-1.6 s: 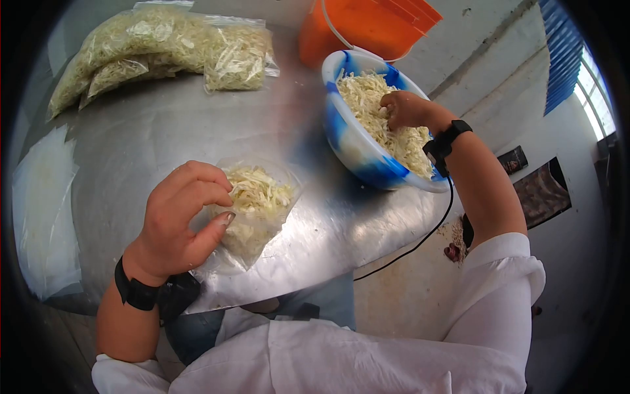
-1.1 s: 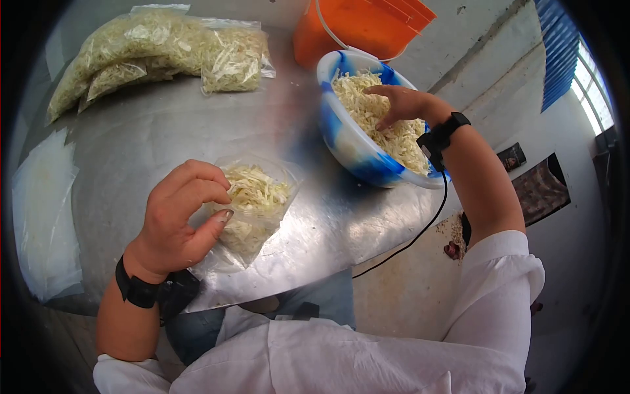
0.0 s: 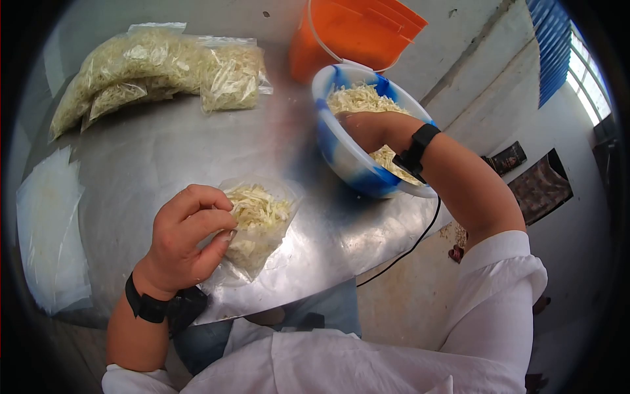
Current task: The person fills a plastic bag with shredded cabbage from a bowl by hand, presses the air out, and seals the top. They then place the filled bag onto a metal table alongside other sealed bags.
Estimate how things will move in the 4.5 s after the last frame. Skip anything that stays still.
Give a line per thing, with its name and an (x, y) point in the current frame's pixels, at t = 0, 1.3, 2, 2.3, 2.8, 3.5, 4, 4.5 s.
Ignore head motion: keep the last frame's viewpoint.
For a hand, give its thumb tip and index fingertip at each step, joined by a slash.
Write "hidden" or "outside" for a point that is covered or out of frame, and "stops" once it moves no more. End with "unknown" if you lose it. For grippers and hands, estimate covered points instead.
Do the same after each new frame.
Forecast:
clear zip bag of shredded cabbage: (256, 227) (250, 235) (242, 245) (241, 246) (248, 247) (240, 252) (270, 250) (259, 227)
large handful of shredded cabbage: hidden (403, 105) (345, 105) (274, 152) (257, 196) (255, 225) hidden hidden
left hand: (223, 233)/(230, 224) (220, 232)/(233, 225) (222, 230)/(234, 221) (225, 227)/(229, 215) (215, 197)/(213, 185) (222, 176)/(216, 173) (238, 176)/(230, 178) (229, 162)/(225, 168)
right hand: (345, 156)/(329, 141) (407, 116)/(401, 101) (356, 123)/(344, 91) (279, 182)/(273, 150) (268, 218)/(259, 194) (268, 244)/(246, 230) (265, 222)/(241, 201) (274, 214)/(238, 184)

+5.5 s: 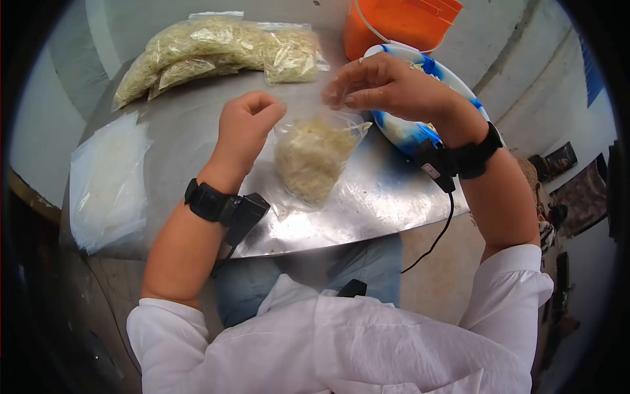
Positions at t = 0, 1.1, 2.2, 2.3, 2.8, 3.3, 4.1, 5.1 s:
clear zip bag of shredded cabbage: (315, 158) (306, 157) (282, 151) (282, 151) (285, 151) (282, 149) (283, 152) (288, 150)
left hand: (283, 107)/(281, 111) (273, 116)/(275, 119) (240, 104)/(243, 104) (242, 104)/(245, 104) (246, 109)/(250, 107) (248, 109)/(252, 109) stops
right hand: (348, 104)/(328, 93) (348, 117)/(335, 108) (353, 160)/(344, 149) (354, 162)/(347, 155) (361, 142)/(360, 138) (301, 111)/(292, 104) (314, 116)/(309, 110) (429, 119)/(417, 96)

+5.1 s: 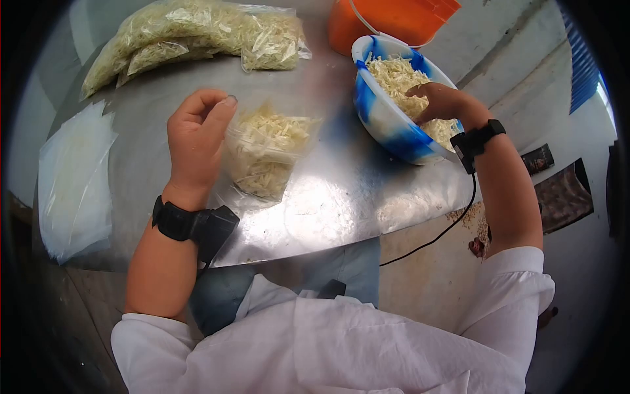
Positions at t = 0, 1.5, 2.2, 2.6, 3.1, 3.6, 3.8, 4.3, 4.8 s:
clear zip bag of shredded cabbage: (268, 150) (266, 150) (265, 148) (256, 165) (250, 169) (254, 158) (256, 154) (267, 150) (312, 143)
small handful of shredded cabbage: hidden (436, 61) (274, 87) (251, 114) hidden hidden hidden hidden hidden
left hand: (228, 103)/(231, 102) (233, 103)/(235, 104) (235, 100)/(238, 101) (235, 100)/(238, 104) (236, 100)/(240, 103) (229, 96)/(232, 100) (231, 96)/(232, 99) (242, 95)/(243, 97) (283, 199)/(294, 175)
right hand: (417, 118)/(407, 92) (439, 66)/(435, 55) (284, 98)/(276, 77) (272, 140)/(258, 130) (267, 153)/(251, 140) (270, 132)/(258, 123) (272, 120)/(262, 115) (265, 101)/(266, 91) (344, 104)/(341, 102)

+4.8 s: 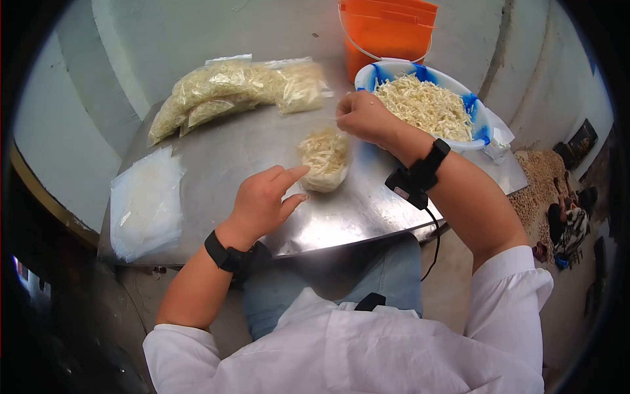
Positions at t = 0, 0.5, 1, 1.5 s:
clear zip bag of shredded cabbage: (324, 156) (323, 128) (317, 148) (316, 155)
left hand: (301, 192)/(304, 174) (263, 121)/(261, 121) (263, 112)/(261, 113) (256, 117)/(254, 114)
right hand: (340, 122)/(339, 122) (364, 82)/(359, 81) (358, 92)/(355, 92) (356, 98)/(356, 100)

